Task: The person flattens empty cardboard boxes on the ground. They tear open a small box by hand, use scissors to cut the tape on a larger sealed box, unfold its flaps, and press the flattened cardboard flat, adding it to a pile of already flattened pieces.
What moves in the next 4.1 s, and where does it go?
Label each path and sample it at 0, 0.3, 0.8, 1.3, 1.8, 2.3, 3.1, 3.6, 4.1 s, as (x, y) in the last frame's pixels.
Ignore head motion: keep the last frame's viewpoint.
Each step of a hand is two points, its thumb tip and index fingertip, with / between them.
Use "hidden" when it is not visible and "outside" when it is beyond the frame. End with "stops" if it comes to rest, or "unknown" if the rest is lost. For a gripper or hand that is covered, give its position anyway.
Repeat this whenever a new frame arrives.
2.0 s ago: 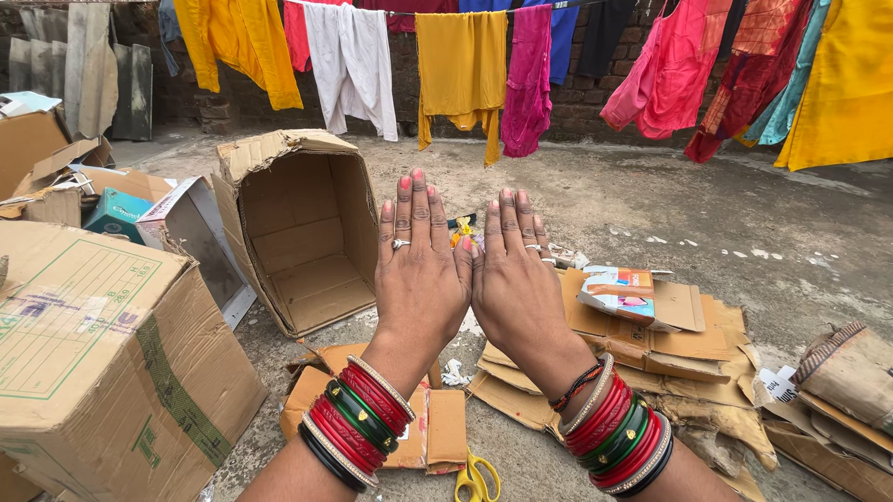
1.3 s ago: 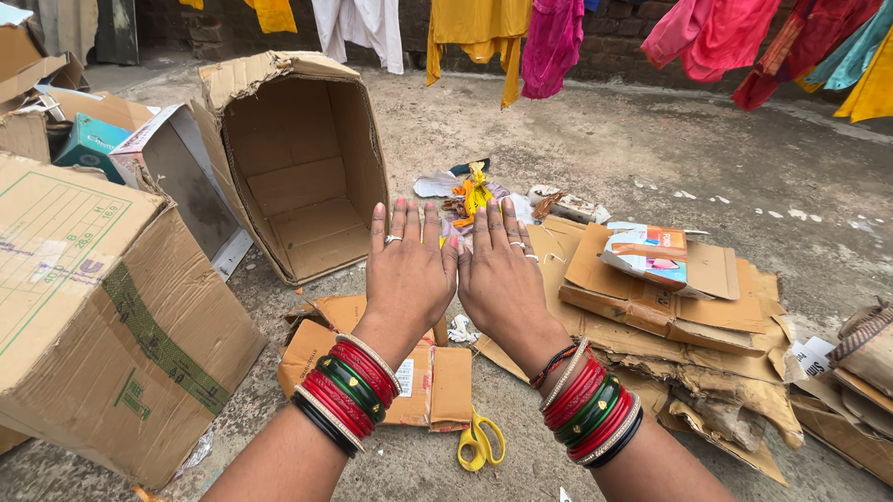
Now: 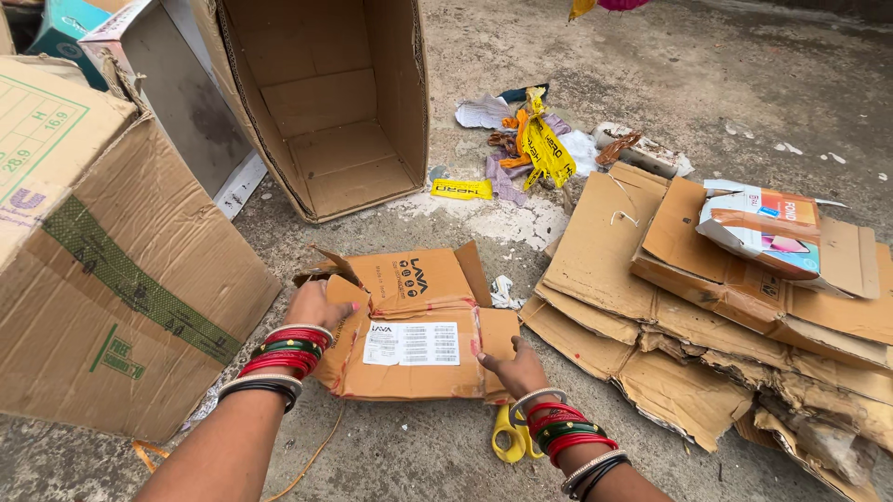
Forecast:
small brown LAVA cardboard box: (412, 328) (464, 275) (587, 251) (588, 292) (546, 278) (483, 326) (519, 370) (569, 382) (540, 366)
left hand: (364, 301)/(345, 290) (396, 274)/(391, 257) (409, 396)/(425, 342) (328, 226)/(388, 215) (278, 216)/(359, 219) (394, 268)/(378, 227) (473, 500)/(473, 405) (456, 406)/(465, 404) (440, 339)/(434, 303)
right hand: (467, 348)/(514, 326) (501, 272)/(544, 257) (805, 188)/(770, 152) (765, 224)/(710, 181) (638, 290)/(636, 261) (636, 266)/(776, 181) (559, 406)/(539, 397) (539, 410)/(538, 360) (564, 344)/(604, 311)

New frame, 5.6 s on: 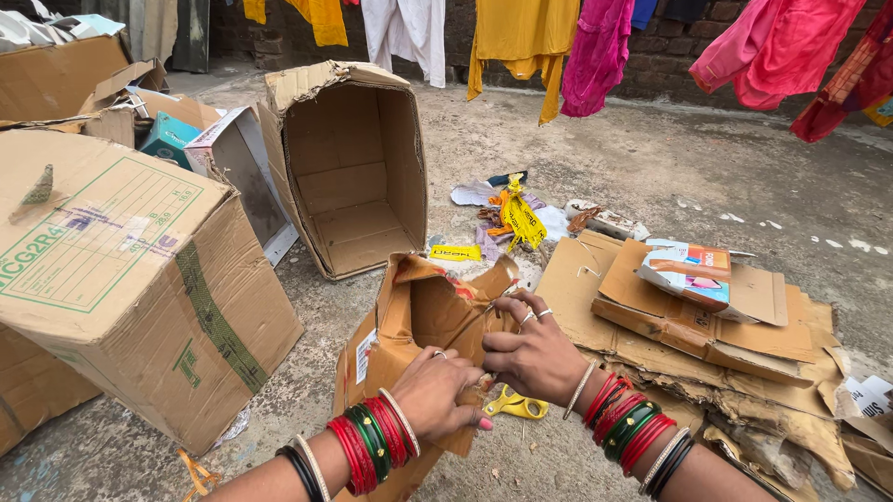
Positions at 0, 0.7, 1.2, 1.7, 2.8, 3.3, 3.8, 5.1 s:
small brown LAVA cardboard box: (419, 363) (407, 322) (425, 358) (442, 345) (469, 334) (452, 286) (407, 360) (425, 336)
left hand: (490, 430)/(475, 389) (473, 409)/(465, 357) (447, 420)/(442, 380) (466, 396)/(452, 365) (462, 373)/(462, 376) (489, 361)/(473, 346) (495, 421)/(475, 401) (508, 435)/(475, 395)
right hand: (495, 378)/(491, 364) (511, 341)/(503, 331) (461, 367)/(463, 359) (460, 348)/(475, 348) (497, 324)/(554, 256) (501, 313)/(511, 311) (459, 335)/(475, 326) (483, 303)/(501, 298)

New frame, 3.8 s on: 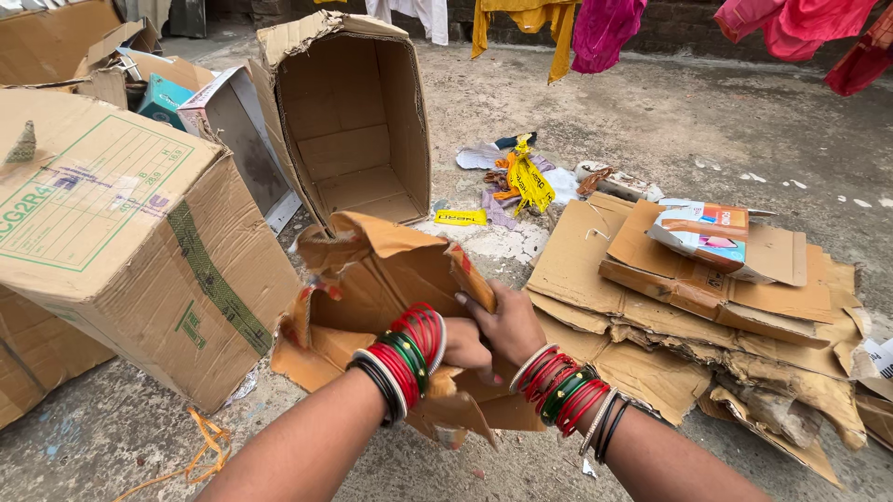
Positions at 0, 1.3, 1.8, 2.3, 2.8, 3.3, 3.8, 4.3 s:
small brown LAVA cardboard box: (405, 321) (422, 297) (433, 314) (467, 331) (483, 391) (482, 389) (486, 383) (488, 376)
left hand: (494, 380)/(474, 362) (507, 393)/(475, 356) (504, 369)/(485, 363) (372, 351)/(357, 358) (323, 379)/(317, 376) (329, 350)/(323, 316) (336, 332)/(308, 336) (373, 329)/(349, 297)
right hand: (456, 295)/(473, 286) (481, 262)/(501, 258) (497, 260)/(521, 255) (579, 285)/(594, 273) (608, 358)/(622, 303) (368, 445)/(378, 412) (373, 385)/(384, 392) (403, 462)/(407, 391)

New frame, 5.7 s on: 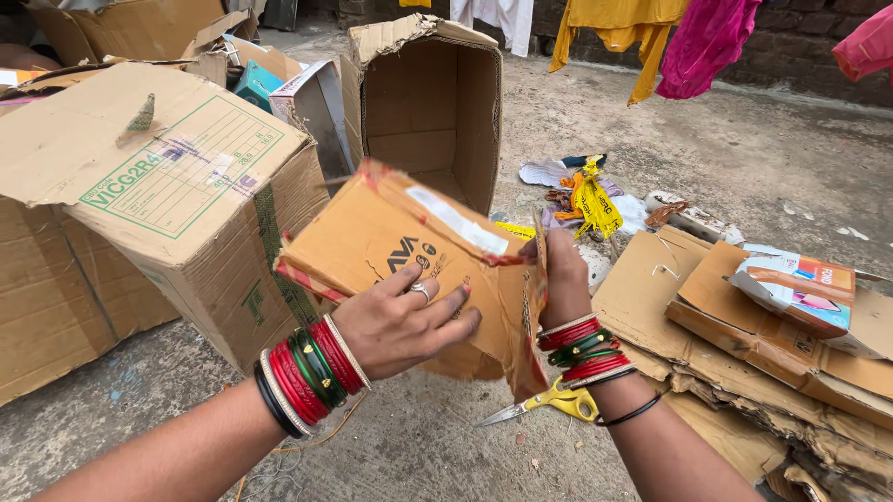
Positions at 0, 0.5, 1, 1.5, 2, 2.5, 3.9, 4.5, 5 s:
small brown LAVA cardboard box: (426, 272) (455, 368) (465, 371) (472, 379) (466, 373) (461, 366) (426, 414) (432, 412) (413, 415)
left hand: (445, 332)/(475, 309) (441, 478)/(452, 435) (440, 444)/(458, 440) (448, 421)/(460, 401) (456, 469)/(468, 403) (429, 450)/(451, 408) (417, 387)/(416, 385) (443, 383)/(444, 387) (398, 415)/(400, 411)
right hand: (531, 253)/(531, 247) (507, 404)/(499, 370) (529, 478)/(524, 450) outside outside/(489, 423) (499, 495)/(484, 416) (514, 425)/(525, 433) (523, 404)/(537, 416) (488, 453)/(502, 425)

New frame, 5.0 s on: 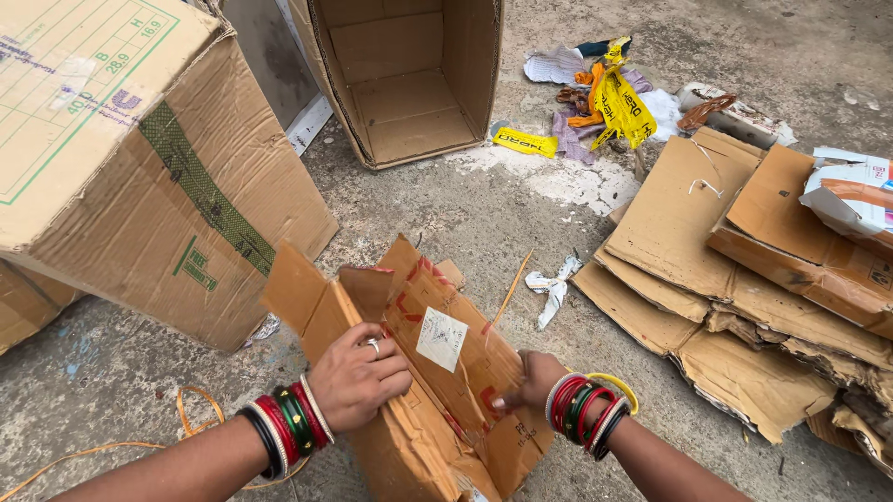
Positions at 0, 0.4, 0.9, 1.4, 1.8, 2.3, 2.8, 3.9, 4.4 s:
small brown LAVA cardboard box: (412, 376) (501, 363) (527, 356) (578, 384) (532, 383) (484, 370) (504, 441) (482, 407) (524, 376)
left hand: (392, 389)/(394, 385) (492, 364)/(493, 364) (561, 395)/(575, 396) (559, 384)/(604, 352) (506, 319)/(508, 274) (497, 383)/(524, 352) outside (448, 426)/(449, 357) (502, 305)/(526, 240)
right hand: (498, 405)/(511, 371) (583, 353)/(557, 353) (538, 347)/(542, 325) (674, 313)/(676, 298) (637, 281)/(589, 304) (598, 312)/(580, 317) (653, 404)/(646, 378) (543, 446)/(544, 398) (605, 356)/(634, 309)

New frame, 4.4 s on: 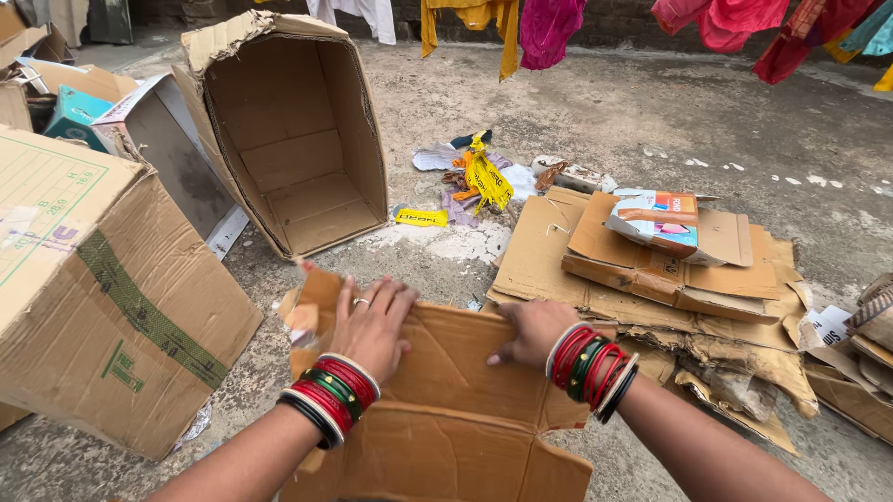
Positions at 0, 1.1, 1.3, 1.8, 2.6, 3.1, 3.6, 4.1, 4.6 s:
small brown LAVA cardboard box: (433, 397) (460, 249) (463, 241) (411, 276) (476, 407) (481, 397) (475, 408) (463, 410) (472, 409)
left hand: (406, 344)/(412, 286) (406, 287)/(367, 273) (433, 286)/(366, 259) (323, 250)/(353, 242) (448, 468)/(438, 418) (438, 440)/(438, 416) (469, 464)/(461, 433) (434, 428)/(444, 427) (437, 354)/(438, 362)
right hand: (489, 364)/(507, 324) (551, 305)/(554, 277) (562, 296)/(570, 272) (556, 328)/(549, 299) (531, 456)/(501, 433) (514, 401)/(507, 372) (529, 401)/(529, 363) (538, 432)/(528, 412) (537, 352)/(542, 327)

